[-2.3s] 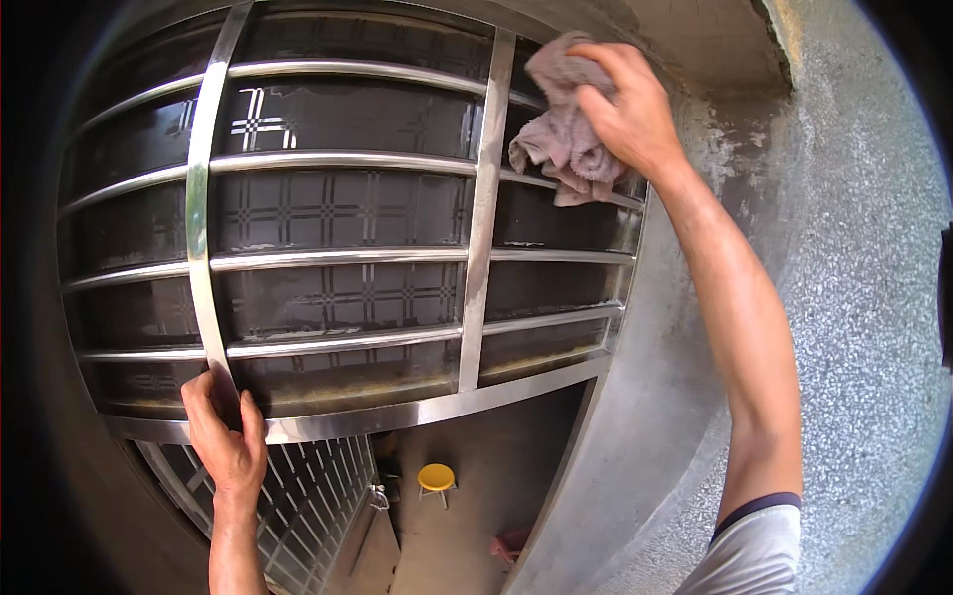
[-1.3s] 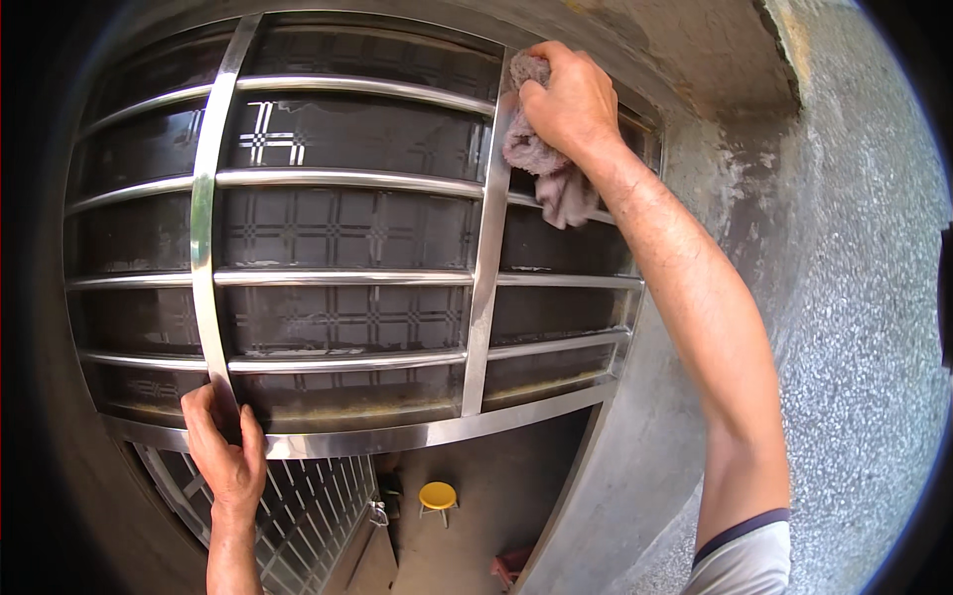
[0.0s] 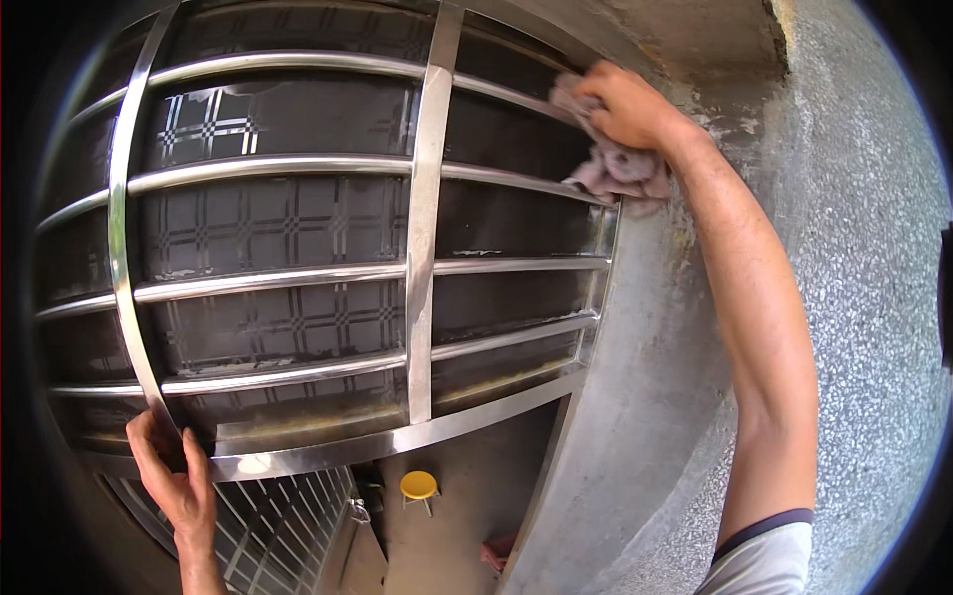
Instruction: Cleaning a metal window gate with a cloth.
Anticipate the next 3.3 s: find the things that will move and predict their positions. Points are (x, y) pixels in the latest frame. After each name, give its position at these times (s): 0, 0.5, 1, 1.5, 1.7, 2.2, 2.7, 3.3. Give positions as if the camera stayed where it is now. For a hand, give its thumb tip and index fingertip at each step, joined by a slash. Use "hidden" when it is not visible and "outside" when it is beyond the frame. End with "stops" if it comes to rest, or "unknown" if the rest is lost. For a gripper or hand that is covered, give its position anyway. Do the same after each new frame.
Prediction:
grey-pink cleaning cloth: (610, 156) (563, 131) (611, 153) (621, 162) (583, 134) (606, 174) (527, 198) (493, 254)
right hand: (594, 114)/(568, 94) (548, 86)/(514, 69) (599, 117)/(571, 102) (608, 122)/(581, 105) (564, 99)/(534, 89) (609, 143)/(599, 117) (532, 180)/(508, 150) (476, 268)/(460, 239)

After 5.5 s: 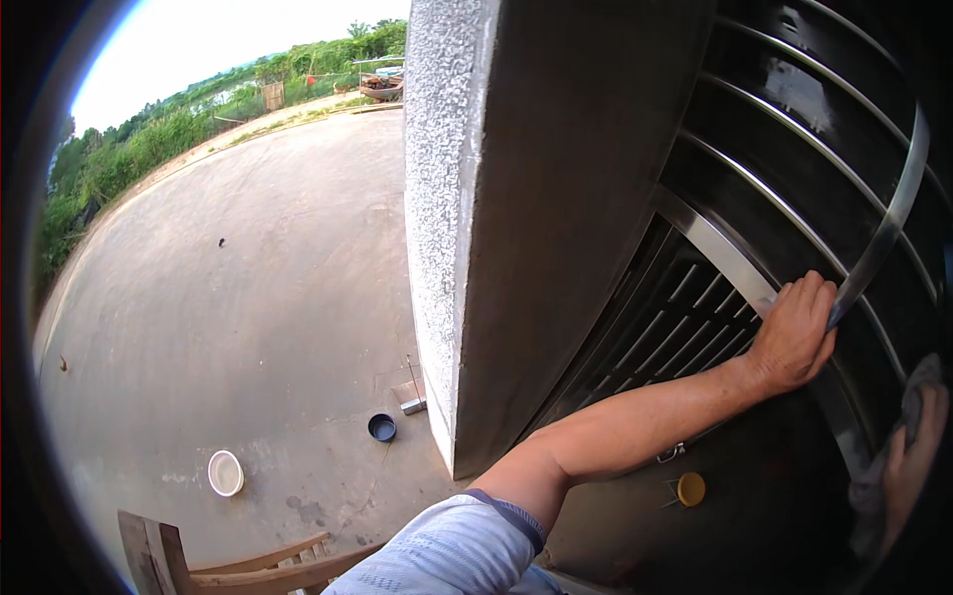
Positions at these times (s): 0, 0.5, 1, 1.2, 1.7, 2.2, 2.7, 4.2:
grey-pink cleaning cloth: (890, 461) (876, 430) (863, 472) (833, 399) (843, 502) (791, 386) (844, 367) (854, 356)
left hand: (824, 332)/(830, 291) (826, 326)/(830, 289) (807, 314)/(810, 278) (811, 315)/(814, 283) (798, 299)/(804, 277) (794, 298)/(809, 283) (795, 308)/(814, 288) (830, 419)/(862, 298)
right hand: (907, 428)/(921, 388) (909, 387)/(919, 351) (862, 476)/(892, 447) (822, 430)/(847, 391) (864, 478)/(879, 470) (808, 350)/(816, 342) (859, 299)/(874, 282) (881, 513)/(896, 503)

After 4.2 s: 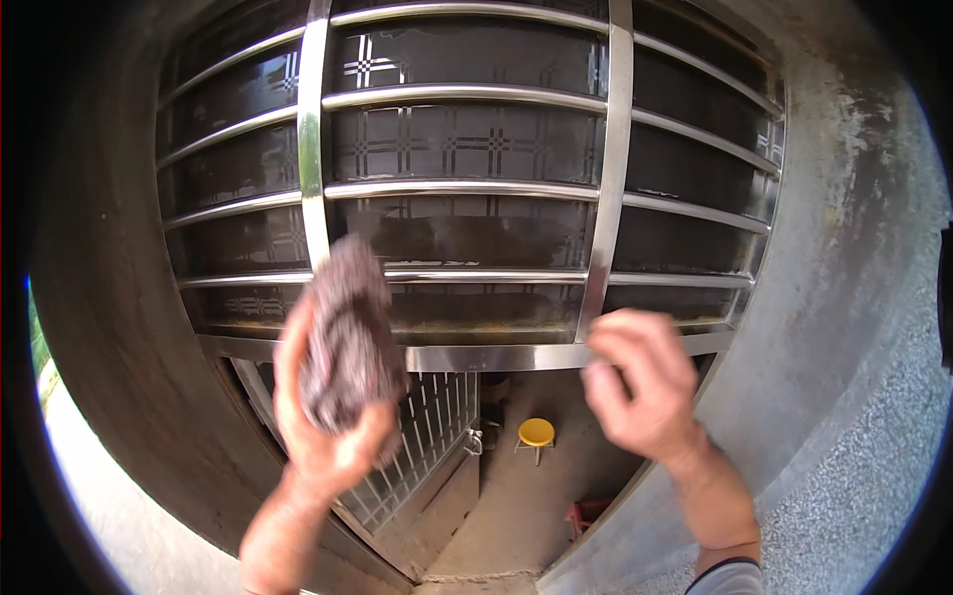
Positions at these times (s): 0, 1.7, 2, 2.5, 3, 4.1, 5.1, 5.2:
grey-pink cleaning cloth: (350, 342) (409, 156) (500, 95) (279, 99) (298, 65) (522, 55) (315, 55) (351, 45)
left hand: (388, 400)/(312, 297) (391, 152)/(415, 75) (567, 87)/(589, 45) (324, 97)/(347, 51) (342, 7)/outside (591, 6)/outside outside outside
right hand: (597, 362)/(600, 343) (662, 294)/(667, 272) (663, 295)/(667, 272) (666, 298)/(669, 275) (664, 299)/(668, 276) (653, 295)/(660, 271) stops

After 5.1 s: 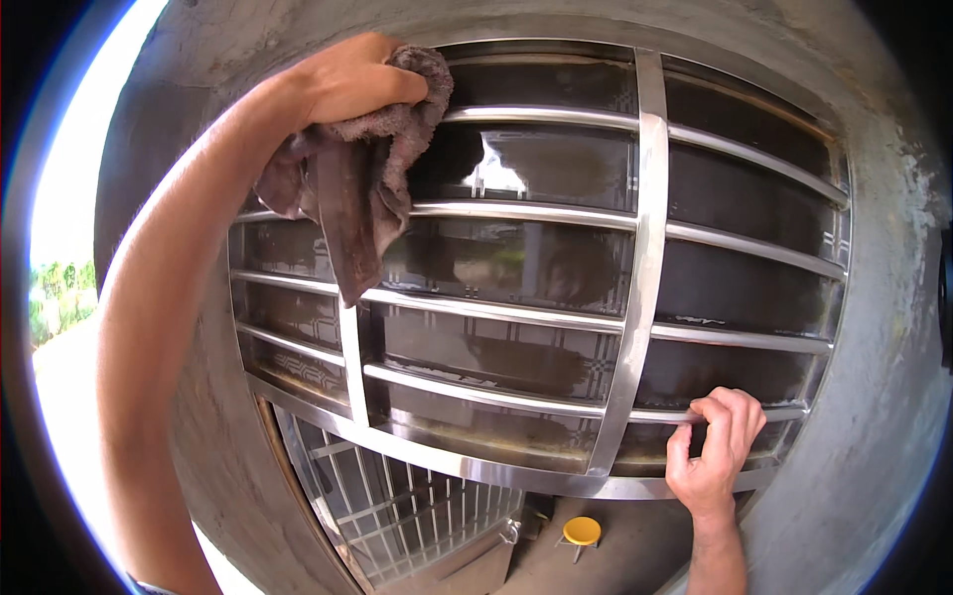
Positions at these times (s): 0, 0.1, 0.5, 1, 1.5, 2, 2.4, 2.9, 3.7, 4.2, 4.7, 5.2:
grey-pink cleaning cloth: (360, 161) (389, 155) (582, 157) (470, 169) (351, 214) (313, 163) (307, 182) (361, 175) (312, 181) (247, 192) (340, 185) (244, 207)
left hand: (410, 92)/(407, 83) (442, 87)/(433, 87) (631, 80)/(615, 79) (497, 91)/(505, 65) (324, 226)/(323, 146) (316, 119)/(312, 82) (313, 127)/(343, 90) (384, 102)/(396, 61) (326, 114)/(354, 67) (245, 145)/(256, 114) (348, 103)/(348, 69) (247, 157)/(242, 129)
right hand: (691, 431)/(698, 406) (691, 431)/(699, 405) (687, 429)/(696, 406) (690, 431)/(696, 406) (703, 431)/(709, 408) (704, 433)/(711, 406) (703, 431)/(709, 408) (700, 431)/(706, 407) (711, 434)/(718, 408) (722, 432)/(728, 407) (718, 431)/(723, 407) (728, 428)/(733, 400)

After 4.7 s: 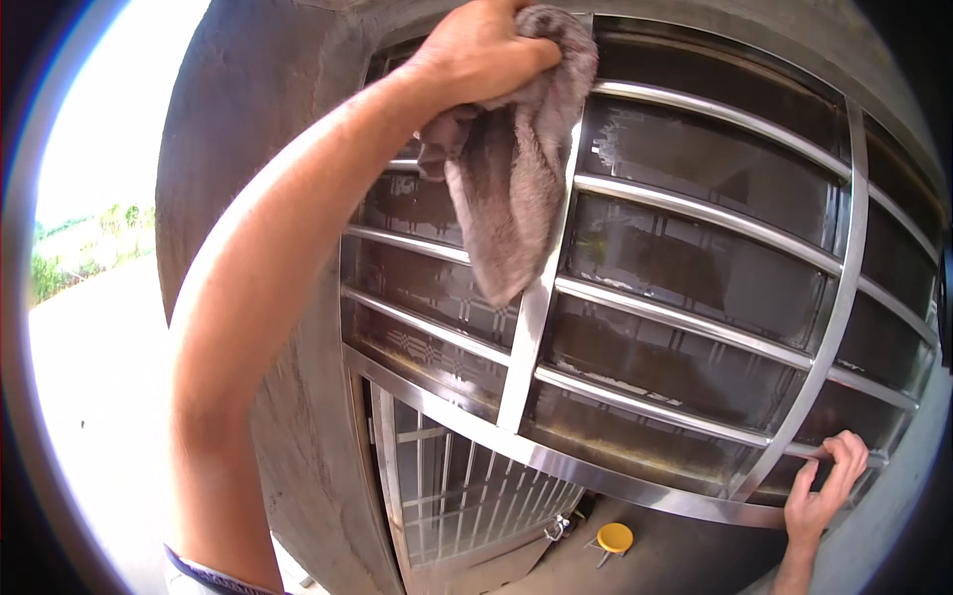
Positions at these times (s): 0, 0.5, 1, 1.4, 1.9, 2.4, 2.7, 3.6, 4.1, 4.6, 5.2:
grey-pink cleaning cloth: (509, 149) (363, 157) (367, 194) (374, 196) (454, 214) (388, 205) (475, 227) (378, 271) (482, 280) (370, 267) (501, 309)
left hand: (539, 56)/(527, 21) (374, 100)/(368, 68) (368, 151)/(359, 121) (392, 134)/(379, 112) (438, 157)/(442, 107) (396, 132)/(378, 107) (523, 145)/(517, 90) (384, 223)/(382, 179) (493, 281)/(513, 202) (363, 235)/(364, 192) (502, 306)/(504, 226)

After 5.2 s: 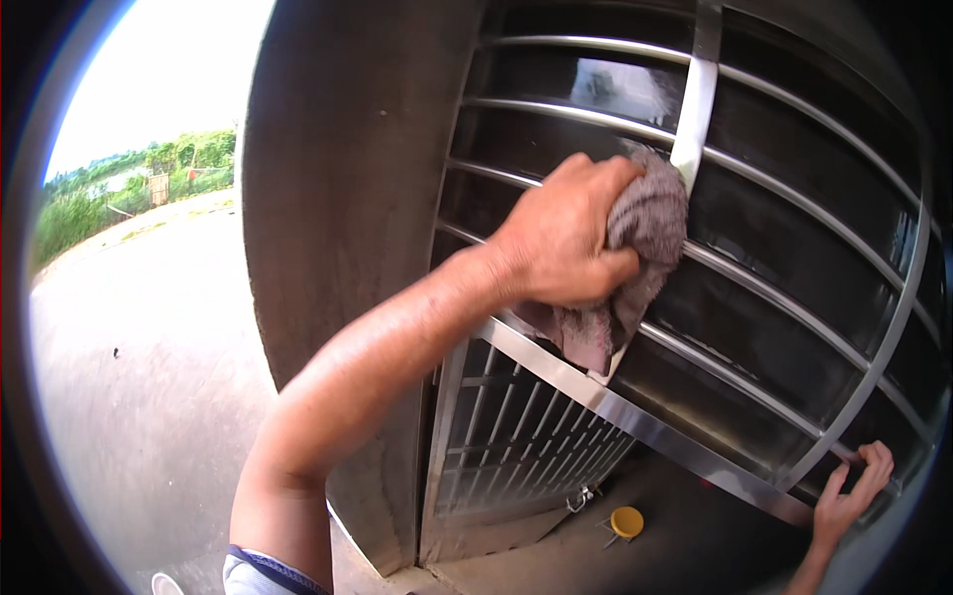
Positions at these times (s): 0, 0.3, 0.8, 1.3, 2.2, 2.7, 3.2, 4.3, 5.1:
grey-pink cleaning cloth: (618, 260) (492, 214) (476, 248) (575, 277) (489, 238) (580, 279) (529, 322) (587, 310) (567, 315)
left hand: (621, 257)/(630, 181) (487, 200)/(492, 137) (467, 271)/(469, 204) (600, 328)/(622, 253) (498, 260)/(502, 195) (573, 322)/(621, 260) (557, 319)/(602, 270) (582, 340)/(622, 268) (579, 334)/(615, 279)

